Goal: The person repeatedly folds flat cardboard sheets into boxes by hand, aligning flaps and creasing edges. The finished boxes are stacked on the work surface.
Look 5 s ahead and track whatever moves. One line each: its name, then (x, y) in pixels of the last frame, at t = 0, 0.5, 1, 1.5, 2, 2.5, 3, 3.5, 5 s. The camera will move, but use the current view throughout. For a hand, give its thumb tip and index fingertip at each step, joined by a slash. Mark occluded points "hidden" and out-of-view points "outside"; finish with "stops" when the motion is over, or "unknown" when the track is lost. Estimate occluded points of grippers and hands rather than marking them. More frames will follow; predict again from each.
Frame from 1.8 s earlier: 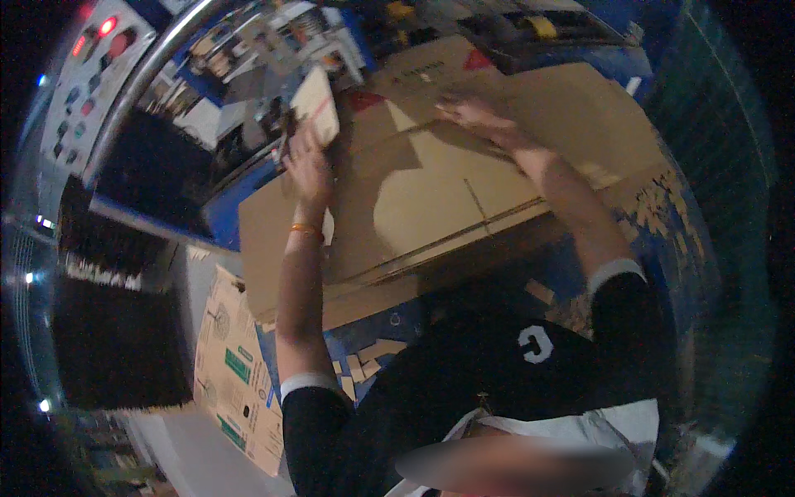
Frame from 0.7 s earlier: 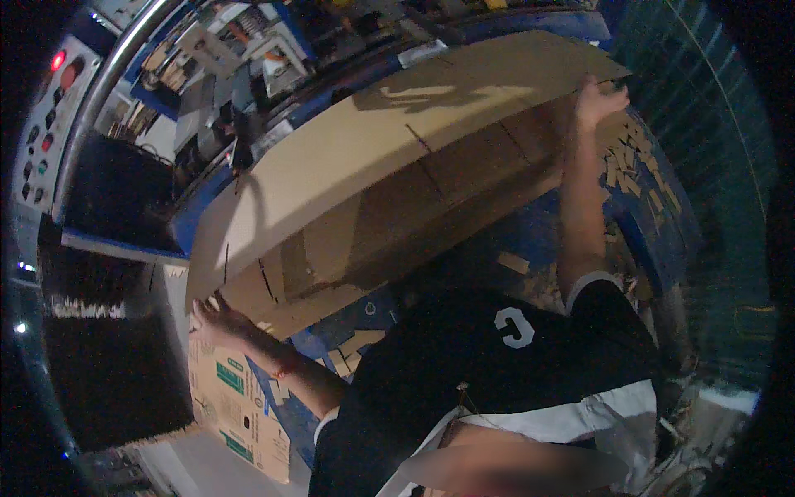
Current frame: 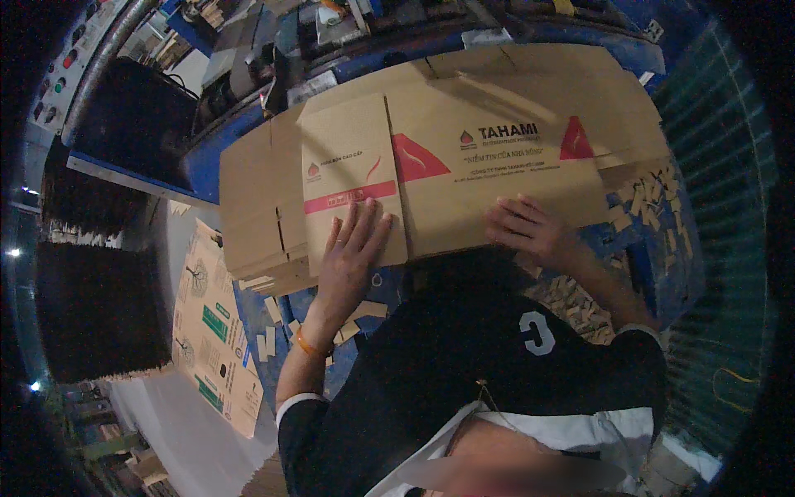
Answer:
printed cardboard box blank: (441, 171) (411, 94) (383, 26) hidden hidden hidden hidden hidden hidden
printed cardboard box blank: (261, 199) (261, 199) (261, 199) (465, 130) (444, 108) (448, 167) (427, 134) (391, 48) hidden
printed cardboard box blank: hidden hidden hidden hidden (257, 198) (257, 198) (257, 198) (257, 198) (422, 167)
left hand: (369, 249)/(387, 214) (309, 147)/(311, 110) (301, 155)/(248, 149) (239, 230)/(211, 245) (209, 236)/(207, 225) (330, 252)/(335, 218) (336, 213)/(341, 174) (324, 103)/(299, 68) (303, 252)/(293, 224)
right hand: (512, 242)/(493, 231) (459, 138)/(443, 122) (449, 74)/(451, 45) (590, 133)/(616, 128) (633, 92)/(640, 92) (520, 230)/(512, 204) (498, 195)/(490, 162) (431, 75)/(432, 63) (557, 227)/(546, 209)

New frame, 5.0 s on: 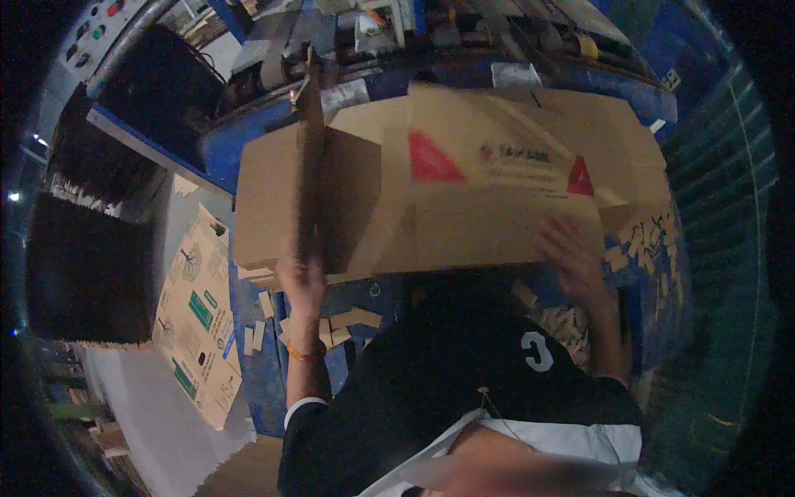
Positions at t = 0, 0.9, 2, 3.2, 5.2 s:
printed cardboard box blank: (441, 184) (433, 76) hidden hidden hidden
printed cardboard box blank: (263, 205) (263, 205) (470, 140) (445, 159) hidden
printed cardboard box blank: hidden hidden (443, 211) (443, 211) (465, 130)
left hand: (311, 249)/(307, 219) (331, 110)/(330, 73) (196, 222)/(176, 228) (361, 229)/(379, 197) (234, 218)/(222, 212)
right hand: (559, 258)/(551, 239) (482, 113)/(478, 102) (623, 165)/(653, 173) (505, 220)/(502, 177) (644, 156)/(659, 158)

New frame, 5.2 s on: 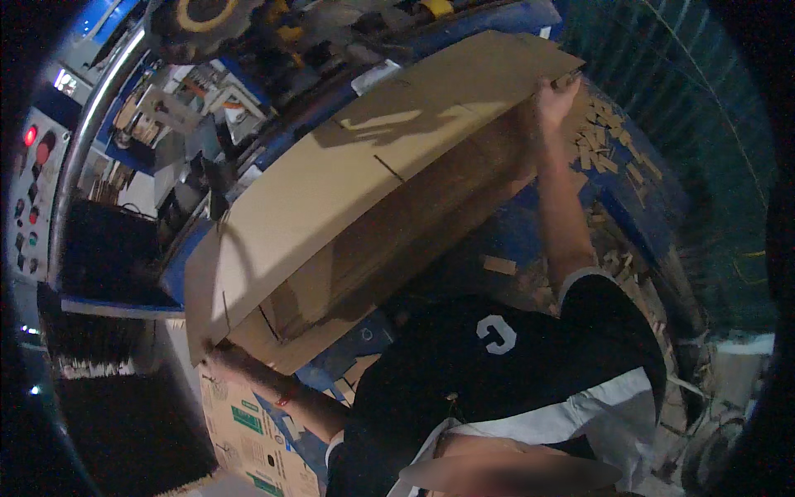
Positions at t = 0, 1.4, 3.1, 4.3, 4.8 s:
printed cardboard box blank: (354, 162) (324, 152) hidden hidden hidden
printed cardboard box blank: (391, 236) (391, 236) (351, 163) (323, 154) (299, 95)
left hand: (218, 335)/(207, 335) (255, 227)/(238, 197) (211, 331)/(201, 335) (253, 242)/(242, 209) (239, 268)/(199, 281)
right hand: (538, 74)/(556, 66) (367, 185)/(347, 170) (530, 72)/(531, 72) (381, 170)/(359, 154) (367, 141)/(368, 107)

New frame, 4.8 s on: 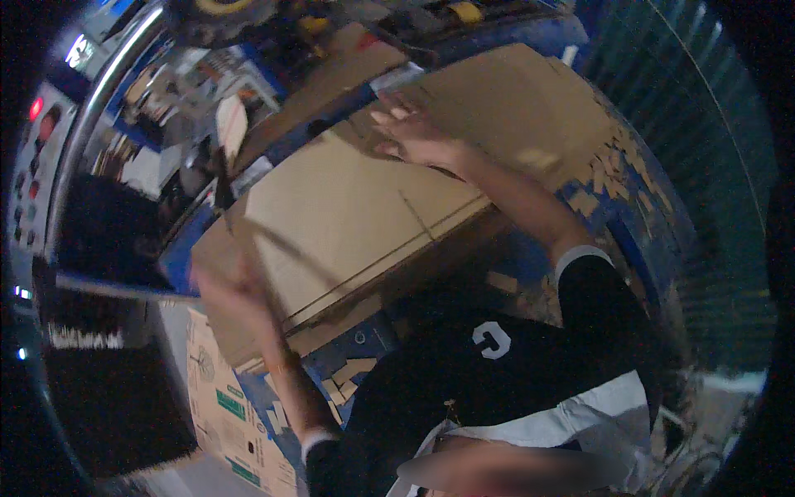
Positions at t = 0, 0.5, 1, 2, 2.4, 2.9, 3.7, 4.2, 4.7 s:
printed cardboard box blank: (373, 199) (386, 175) (394, 180) (382, 230) (383, 215) (332, 124) hidden hidden hidden
printed cardboard box blank: hidden hidden hidden (226, 305) (226, 305) (226, 305) (381, 190) (356, 189) (369, 224)
left hand: (239, 261)/(197, 271) (214, 335)/(191, 346) (207, 336)/(211, 326) (296, 333)/(277, 310) (323, 311)/(325, 274) (251, 187)/(234, 158) (231, 315)/(203, 328) (187, 316)/(194, 309) (316, 321)/(312, 288)
right hand: (382, 144)/(386, 109) (553, 79)/(567, 74) (592, 75)/(599, 75) (483, 265)/(460, 261) (473, 246)/(451, 241) (373, 138)/(359, 132) (558, 141)/(577, 124) (573, 90)/(580, 83) (452, 258)/(431, 247)

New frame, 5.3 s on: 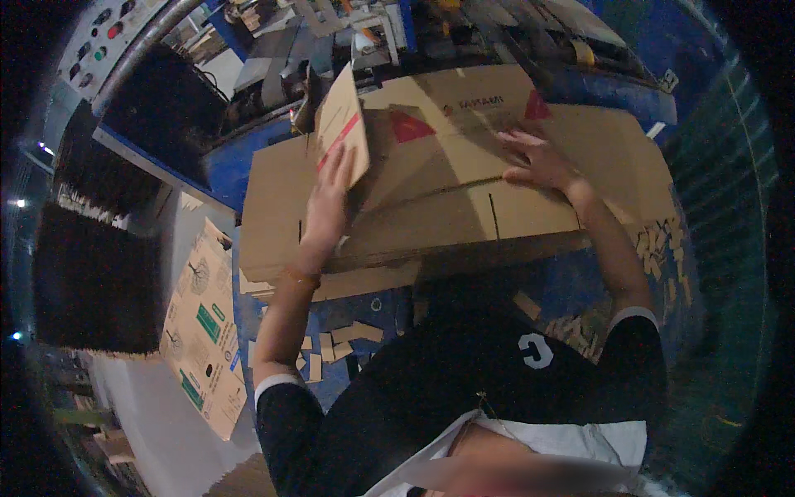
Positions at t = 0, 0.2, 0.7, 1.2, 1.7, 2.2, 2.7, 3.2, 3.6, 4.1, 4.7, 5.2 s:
printed cardboard box blank: (441, 134) (435, 121) (421, 85) hidden hidden hidden hidden hidden hidden hidden hidden hidden
printed cardboard box blank: (435, 217) (435, 217) (435, 217) (465, 183) (479, 166) (450, 137) (436, 186) (459, 198) (452, 167) (432, 168) (435, 164) (445, 159)
left hand: (344, 187)/(349, 145) (365, 161)/(379, 126) (351, 119)/(329, 97) (256, 266)/(240, 275) (252, 244)/(246, 249) (248, 235)/(229, 243) (244, 242)/(243, 230) (359, 264)/(374, 236) (358, 242)/(366, 210) (310, 176)/(300, 172) (320, 155)/(319, 167) (360, 200)/(329, 157)
right hand: (506, 178)/(504, 136) (506, 155)/(501, 112) (468, 113)/(467, 99) (619, 224)/(624, 226) (624, 173)/(640, 200) (649, 118)/(667, 118) (593, 226)/(602, 191) (520, 259)/(505, 245) (503, 226)/(495, 207) (385, 152)/(388, 160) (380, 160)/(386, 163) (547, 220)/(554, 185)

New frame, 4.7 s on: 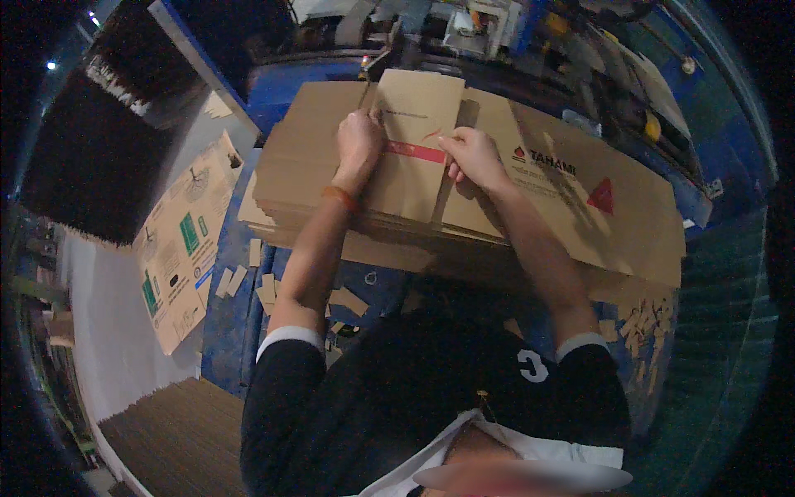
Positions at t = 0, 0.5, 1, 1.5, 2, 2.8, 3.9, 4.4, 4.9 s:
printed cardboard box blank: (487, 168) (494, 167) (505, 124) (501, 93) (492, 85) hidden hidden hidden hidden
printed cardboard box blank: (301, 149) (301, 149) (301, 149) (301, 149) (455, 182) (503, 188) (483, 208) (488, 200) (484, 183)
left hand: (377, 111)/(370, 122) (410, 172)/(393, 117) (413, 133)/(419, 90) (336, 161)/(315, 121) (266, 174)/(224, 181) (247, 173)/(250, 165) (326, 210)/(324, 180) (379, 229)/(410, 202) (380, 199)/(387, 155)
right hand: (437, 141)/(440, 146) (566, 264)/(584, 235) (574, 189)/(575, 174) (569, 165)/(588, 142) (539, 150)/(555, 131) (675, 234)/(679, 237) (486, 284)/(496, 245) (494, 266)/(491, 238) (610, 209)/(611, 202)

